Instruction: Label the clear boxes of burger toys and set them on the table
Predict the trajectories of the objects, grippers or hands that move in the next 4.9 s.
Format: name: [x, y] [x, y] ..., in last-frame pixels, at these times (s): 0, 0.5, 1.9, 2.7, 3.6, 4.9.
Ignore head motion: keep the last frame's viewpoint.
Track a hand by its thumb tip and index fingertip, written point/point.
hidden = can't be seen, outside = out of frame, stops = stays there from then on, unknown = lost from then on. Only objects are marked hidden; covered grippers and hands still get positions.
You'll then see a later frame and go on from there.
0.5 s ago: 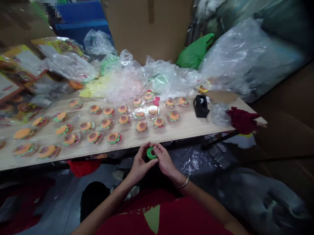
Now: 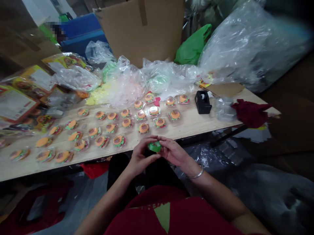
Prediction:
green tape roll: [155, 147] [147, 144] [163, 180] [164, 190] [162, 193] [155, 169]
left hand: [160, 155]/[157, 142] [144, 146]/[144, 150] [164, 190]/[163, 197] [169, 207]/[167, 198] [166, 210]/[164, 201] [161, 176]/[157, 175]
right hand: [159, 142]/[154, 138] [145, 147]/[144, 142] [175, 178]/[174, 182] [172, 202]/[169, 194] [172, 197]/[167, 197] [161, 173]/[163, 178]

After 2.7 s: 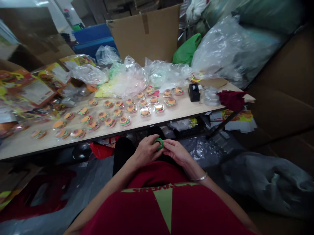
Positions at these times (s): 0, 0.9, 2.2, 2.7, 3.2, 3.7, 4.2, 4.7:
green tape roll: [159, 144] [157, 149] [153, 133] [165, 125] [171, 116] stops
black tape dispenser: [194, 93] [194, 93] [194, 93] [194, 93] [194, 93] [194, 93] [192, 89] [184, 93]
used-up whitish tape roll: [194, 87] [194, 87] [194, 87] [194, 87] [194, 87] [194, 87] [193, 86] [185, 87]
left hand: [162, 150]/[161, 147] [160, 156]/[159, 152] [157, 137]/[154, 135] [166, 129]/[166, 127] [170, 117]/[173, 115] [170, 118]/[175, 114] [163, 122]/[166, 113] [150, 121]/[150, 116]
right hand: [164, 144]/[162, 143] [164, 147]/[161, 149] [157, 131]/[158, 136] [173, 124]/[174, 126] [174, 118]/[176, 119] [175, 119]/[178, 121] [189, 92]/[197, 86] [183, 96]/[190, 91]

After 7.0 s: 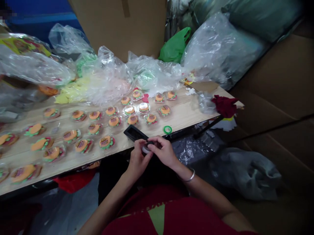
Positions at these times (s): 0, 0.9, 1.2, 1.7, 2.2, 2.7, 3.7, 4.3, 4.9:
green tape roll: [168, 130] [168, 130] [168, 130] [168, 130] [167, 128] [171, 135] [155, 154] [151, 150] [143, 143]
small black tape spindle: [150, 145] [184, 148] [194, 152] [198, 153] [182, 136] [183, 135] [159, 155] hidden hidden
left hand: [151, 150]/[146, 143] [149, 155]/[148, 153] [181, 158]/[179, 160] [183, 161]/[182, 159] [171, 135]/[171, 131] [175, 132]/[176, 129] [156, 167]/[155, 146] [154, 160]/[147, 144] [147, 148]/[140, 141]
right hand: [150, 145]/[149, 140] [183, 145]/[183, 144] [194, 150]/[193, 150] [197, 151]/[195, 150] [180, 137]/[182, 134] [187, 136]/[186, 132] [159, 158]/[157, 155] [154, 151]/[147, 148] [148, 151]/[144, 139]

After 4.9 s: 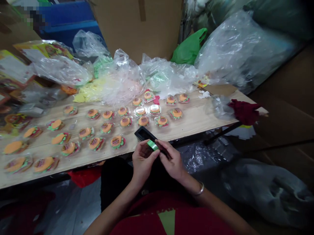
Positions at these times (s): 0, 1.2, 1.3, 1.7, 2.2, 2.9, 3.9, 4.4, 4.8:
green tape roll: [153, 146] [144, 138] [146, 139] [147, 144] [147, 148] [144, 149] [144, 152] [138, 151] [139, 149]
left hand: [159, 152]/[152, 144] [148, 140]/[140, 132] [149, 141]/[142, 134] [148, 146]/[148, 138] [150, 151]/[148, 140] [148, 154]/[147, 140] [148, 157]/[146, 143] [148, 155]/[145, 146] [148, 152]/[144, 145]
right hand: [160, 154]/[157, 142] [149, 140]/[148, 139] [151, 138]/[150, 141] [150, 144]/[144, 140] [150, 145]/[148, 149] [146, 142]/[143, 144] [145, 148]/[142, 148] [145, 151]/[145, 153] [145, 148]/[143, 150]

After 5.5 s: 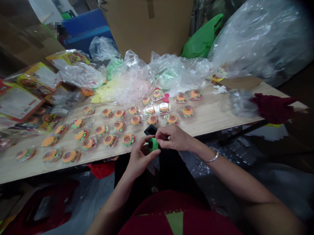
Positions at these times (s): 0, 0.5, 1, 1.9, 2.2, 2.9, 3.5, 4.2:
green tape roll: [154, 144] [154, 146] [156, 147] [156, 133] stops
black tape dispenser: [152, 132] [152, 132] [152, 132] [152, 132] [152, 132] [159, 137] stops
left hand: [160, 151]/[156, 138] [160, 154]/[156, 139] [161, 155]/[157, 139] [154, 132]/[159, 132] [154, 132]/[157, 131] [155, 135]/[157, 131] [156, 137]/[156, 127] [153, 141]/[151, 130]
right hand: [159, 142]/[159, 143] [158, 135]/[157, 136] [157, 143]/[157, 143] [158, 135]/[157, 136] [158, 135]/[157, 137] [159, 135]/[159, 139] [172, 144]/[170, 146] [182, 155]/[180, 156]

